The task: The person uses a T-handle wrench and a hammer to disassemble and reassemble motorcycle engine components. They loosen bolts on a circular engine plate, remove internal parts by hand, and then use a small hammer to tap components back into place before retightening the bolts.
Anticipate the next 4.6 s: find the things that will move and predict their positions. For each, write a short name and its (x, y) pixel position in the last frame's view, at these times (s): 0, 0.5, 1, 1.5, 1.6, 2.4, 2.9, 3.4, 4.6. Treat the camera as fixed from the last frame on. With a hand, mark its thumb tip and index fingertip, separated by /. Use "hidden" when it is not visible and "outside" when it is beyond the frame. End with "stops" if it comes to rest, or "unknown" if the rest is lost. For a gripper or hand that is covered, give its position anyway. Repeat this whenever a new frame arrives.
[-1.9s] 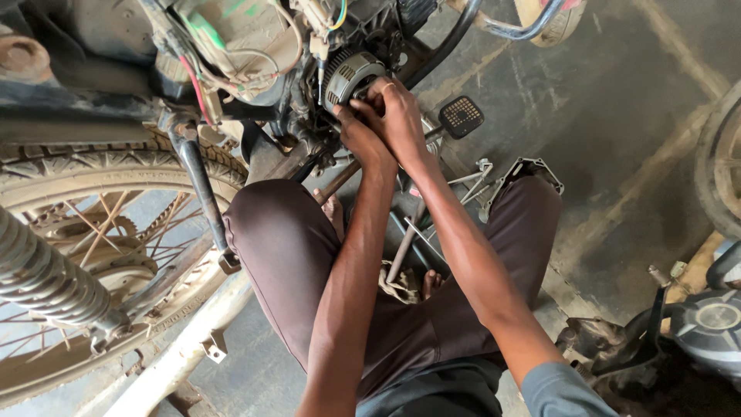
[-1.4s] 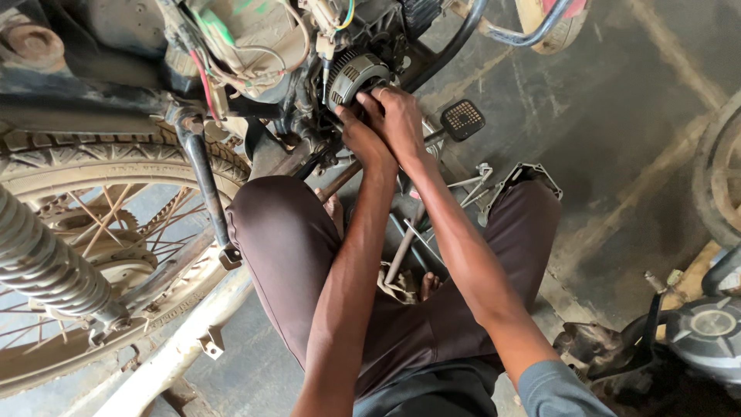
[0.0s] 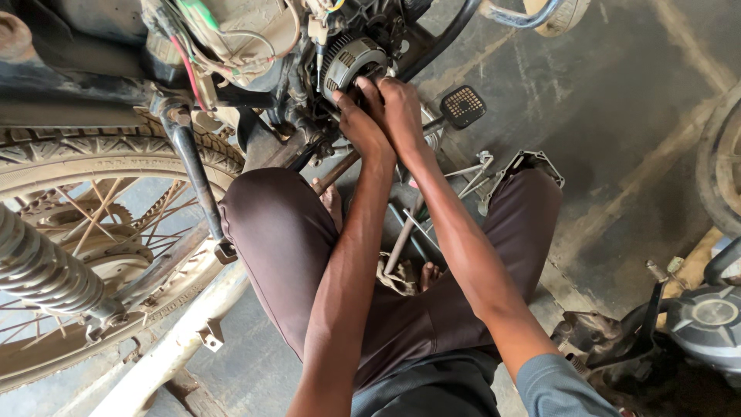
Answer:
square metal clutch lifter plate with bearing: hidden hidden (362, 91) (452, 124) (461, 130) (489, 133) (489, 135) (483, 139) (488, 141)
small steel bolts: hidden hidden hidden hidden hidden (561, 127) (543, 138) (533, 141) (528, 150)
left hand: (334, 95)/(365, 91) (337, 93)/(373, 100) (341, 90)/(375, 100) (442, 104)/(454, 117) (454, 106)/(464, 121) (478, 138)/(478, 123) (480, 134)/(475, 123) (476, 141)/(470, 130) (479, 142)/(476, 129)
right hand: (359, 85)/(374, 92) (367, 85)/(373, 91) (369, 91)/(377, 98) (458, 93)/(459, 121) (469, 97)/(468, 123) (565, 127)/(565, 108) (550, 138)/(544, 126) (547, 144)/(540, 132) (545, 141)/(531, 131)

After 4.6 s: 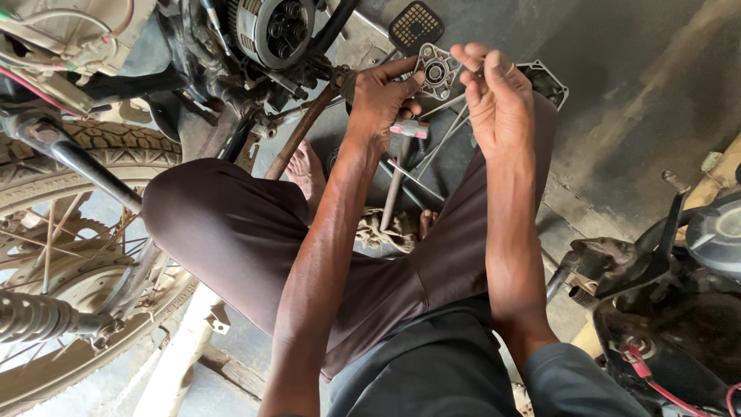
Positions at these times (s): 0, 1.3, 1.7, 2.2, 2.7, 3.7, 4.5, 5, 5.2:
square metal clutch lifter plate with bearing: (437, 72) (435, 77) (434, 75) (431, 78) (449, 85) (397, 125) (395, 124) hidden hidden
small steel bolts: (478, 73) (455, 71) hidden hidden hidden hidden hidden hidden hidden
left hand: (423, 76)/(421, 60) (422, 82)/(420, 63) (421, 80)/(419, 61) (417, 78)/(417, 67) (426, 76)/(420, 77) (408, 45)/(405, 46) (409, 42)/(406, 43) (390, 46)/(390, 46) (379, 61)/(381, 59)
right hand: (496, 57)/(478, 48) (468, 62)/(468, 64) (451, 70)/(464, 60) (445, 92)/(446, 73) (458, 98)/(462, 83) (372, 113)/(383, 109) (384, 115)/(383, 112) (463, 17)/outside (289, 15)/outside

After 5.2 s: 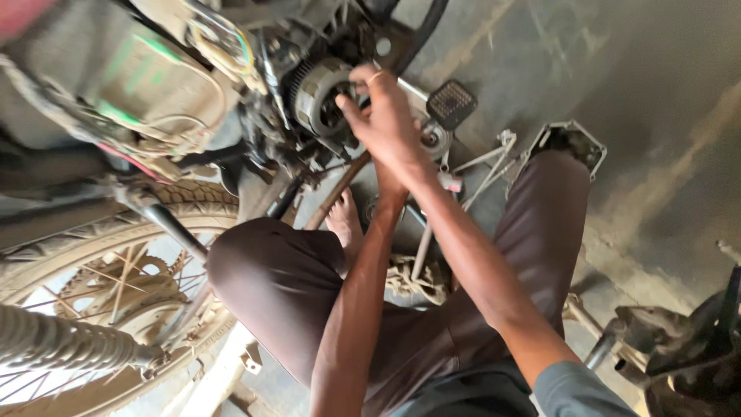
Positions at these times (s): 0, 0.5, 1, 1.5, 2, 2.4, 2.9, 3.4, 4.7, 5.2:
bunch of dark clutch springs: (338, 105) (334, 92) (346, 87) (339, 91) (355, 102) (341, 106) (336, 104) (334, 103) (435, 174) hidden
left hand: (416, 126)/(418, 124) (396, 127)/(398, 124) (396, 125)/(391, 122) (391, 133)/(396, 133) (390, 130)/(377, 119) (386, 137)/(378, 127) (386, 134)/(375, 124) (376, 128)/(372, 119) unknown
right hand: (341, 93)/(354, 72) (333, 90)/(343, 68) (350, 80)/(352, 85) (332, 102)/(346, 91) (346, 84)/(348, 85) (310, 115)/(316, 103) (310, 112)/(312, 100) (310, 104)/(320, 107) (443, 151)/(432, 158) (415, 177)/(421, 173)

